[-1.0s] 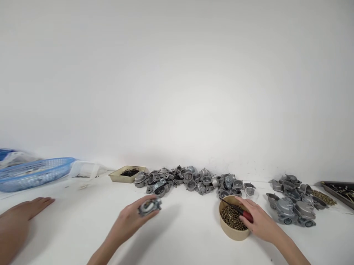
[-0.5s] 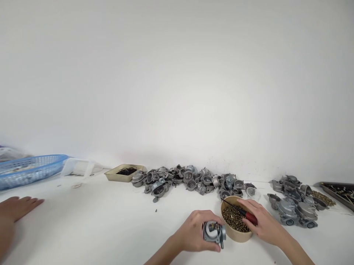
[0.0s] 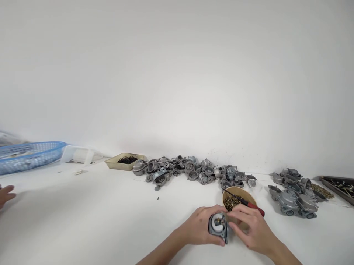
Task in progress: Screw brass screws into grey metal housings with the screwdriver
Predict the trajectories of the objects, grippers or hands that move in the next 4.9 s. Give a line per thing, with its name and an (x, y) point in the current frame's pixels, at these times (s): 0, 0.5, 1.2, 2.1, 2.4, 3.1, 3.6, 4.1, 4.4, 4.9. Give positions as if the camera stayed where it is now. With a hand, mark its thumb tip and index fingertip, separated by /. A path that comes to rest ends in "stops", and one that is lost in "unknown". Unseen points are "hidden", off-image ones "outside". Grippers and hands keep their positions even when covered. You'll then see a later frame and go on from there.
grey metal bowl-shaped cover: hidden hidden hidden hidden hidden (190, 160) (192, 160) (225, 206) (227, 209) (230, 216)
left hand: (230, 250)/(229, 214) (227, 249)/(227, 216) (209, 230)/(214, 206) (195, 177)/(195, 171) (192, 163)/(189, 160) (193, 160)/(189, 158) (198, 159)/(195, 160) (225, 221)/(224, 223) (224, 227)/(223, 232) (227, 234)/(232, 239)
right hand: (232, 221)/(225, 219) (229, 228)/(221, 220) (231, 226)/(220, 221) (232, 227)/(221, 224) (231, 227)/(222, 224) (232, 226)/(222, 224) (232, 223)/(222, 218) (231, 222)/(228, 198) (228, 226)/(232, 197) (226, 232)/(228, 197)

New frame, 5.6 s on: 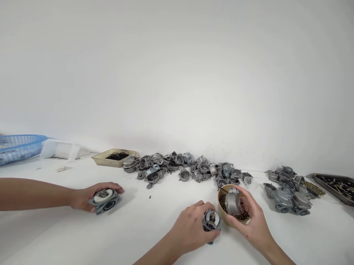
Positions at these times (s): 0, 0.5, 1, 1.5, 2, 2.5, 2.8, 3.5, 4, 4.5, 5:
grey metal housing with white float: (211, 222) (214, 224) (214, 230) (219, 235) (213, 228) (212, 228) (213, 228) (214, 229) stops
grey metal bowl-shaped cover: (234, 202) (227, 212) (221, 227) (223, 226) (216, 219) stops
red-handled screwdriver: (223, 190) (223, 190) (223, 190) (223, 190) (245, 192) (250, 194) (248, 196) (252, 192) (249, 195) (249, 192) (251, 188)
left hand: (213, 233)/(214, 214) (217, 242)/(221, 209) (222, 259)/(225, 214) (220, 254)/(221, 223) (213, 242)/(217, 217) (213, 242)/(218, 216) (214, 242)/(218, 216) (212, 243)/(215, 216) (212, 209)/(211, 199) (218, 215)/(219, 212) (218, 215)/(217, 216)
right hand: (229, 211)/(234, 187) (226, 226)/(222, 198) (225, 243)/(213, 216) (236, 209)/(231, 196) (249, 193)/(248, 191) (254, 193)/(253, 192) (252, 196)/(252, 195) (257, 191)/(258, 190) (254, 190)/(253, 191) (256, 187)/(256, 188) (254, 183)/(259, 181)

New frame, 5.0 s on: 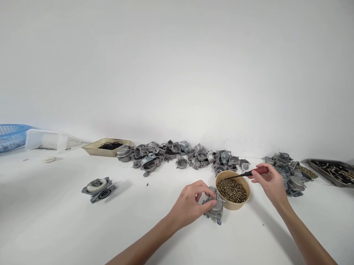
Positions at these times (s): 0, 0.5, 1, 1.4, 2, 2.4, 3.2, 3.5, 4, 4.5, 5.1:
red-handled screwdriver: (248, 174) (248, 178) (249, 177) (249, 178) (249, 177) (251, 175) (242, 180) stops
left hand: (215, 200)/(215, 201) (204, 208)/(204, 209) (205, 211)/(209, 213) (206, 212)/(210, 214) (211, 212)/(208, 215) (223, 232)/(222, 202) (210, 219)/(222, 194) (215, 219)/(221, 197) (213, 220)/(220, 201) (215, 219)/(221, 200) (214, 216)/(219, 198)
right hand: (252, 169)/(256, 167) (250, 169)/(254, 173) (252, 168)/(256, 173) (252, 169)/(255, 173) (253, 168)/(256, 172) (255, 167)/(258, 171) (245, 183)/(242, 172) (242, 181)/(237, 178) (232, 188)/(228, 193) (236, 189)/(231, 196) (232, 189)/(227, 194)

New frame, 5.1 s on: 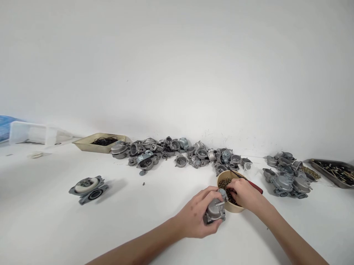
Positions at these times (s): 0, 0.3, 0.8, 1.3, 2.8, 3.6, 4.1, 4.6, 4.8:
left hand: (217, 220)/(222, 201) (217, 221)/(222, 202) (214, 218)/(220, 201) (215, 218)/(222, 196) (214, 214)/(219, 196) (215, 214)/(219, 195) stops
right hand: (235, 190)/(229, 195) (235, 189)/(228, 194) (233, 190)/(228, 192) (232, 191)/(230, 196) (235, 190)/(228, 197) (234, 193)/(229, 198) (234, 189)/(227, 194) (224, 203)/(222, 206) (223, 204)/(223, 207)

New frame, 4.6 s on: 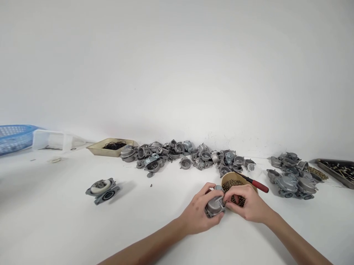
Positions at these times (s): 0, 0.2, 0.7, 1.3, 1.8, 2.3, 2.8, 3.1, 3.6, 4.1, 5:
grey metal housing with white float: (213, 211) (213, 211) (213, 211) (214, 212) (214, 208) (212, 208) (210, 207) (211, 208) (207, 208) stops
red-handled screwdriver: (252, 181) (252, 181) (252, 181) (252, 181) (253, 179) (262, 172) (258, 185) (258, 188) (250, 198) (249, 199) (246, 199)
left hand: (222, 212)/(224, 200) (221, 213)/(224, 200) (221, 215)/(224, 200) (219, 218)/(225, 201) (225, 220)/(222, 187) (221, 221)/(217, 195) (221, 219)/(219, 202) (222, 219)/(217, 199) (215, 225)/(213, 204) (215, 224)/(213, 205) (216, 229)/(214, 205)
right hand: (228, 203)/(226, 205) (227, 204)/(227, 207) (226, 204)/(223, 212) (250, 174)/(246, 177) (255, 181)/(254, 181) (271, 172)/(270, 170) (268, 176)/(267, 178) (268, 177)/(267, 179) (259, 184)/(259, 189) (256, 186)/(256, 190) (253, 187)/(252, 189)

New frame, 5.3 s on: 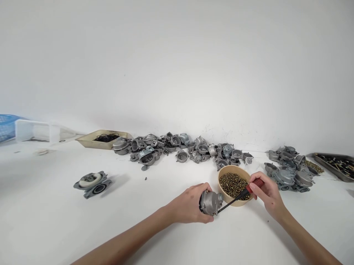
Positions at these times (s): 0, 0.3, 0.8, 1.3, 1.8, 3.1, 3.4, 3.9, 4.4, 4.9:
left hand: (212, 221)/(210, 199) (212, 220)/(210, 199) (211, 220)/(210, 198) (211, 220)/(210, 199) (211, 218)/(209, 198) (212, 212)/(206, 194) stops
right hand: (251, 182)/(251, 186) (253, 182)/(253, 186) (252, 183)/(251, 187) (251, 182)/(250, 186) (252, 184)/(250, 187) (253, 189)/(249, 187) (250, 188)/(247, 188) (253, 189)/(247, 188) (252, 185)/(247, 188) (249, 185)/(248, 191)

